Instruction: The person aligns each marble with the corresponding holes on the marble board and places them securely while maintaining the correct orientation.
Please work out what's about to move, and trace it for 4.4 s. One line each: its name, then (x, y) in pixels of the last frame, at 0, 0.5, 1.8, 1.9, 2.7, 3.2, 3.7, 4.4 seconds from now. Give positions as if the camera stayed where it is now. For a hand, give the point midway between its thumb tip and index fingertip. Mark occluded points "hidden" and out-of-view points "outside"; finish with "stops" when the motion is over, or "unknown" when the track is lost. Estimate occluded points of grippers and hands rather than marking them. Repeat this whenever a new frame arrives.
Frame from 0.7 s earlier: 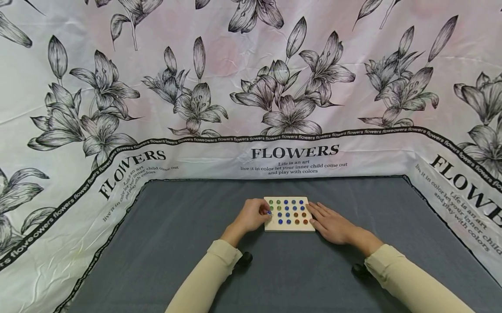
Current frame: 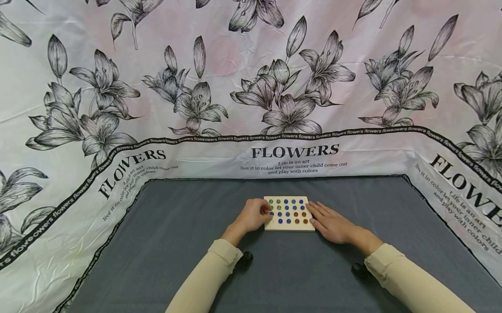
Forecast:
left hand: (275, 212) (268, 210) (265, 217) (264, 217) (264, 217) (264, 217) (269, 218) (274, 220)

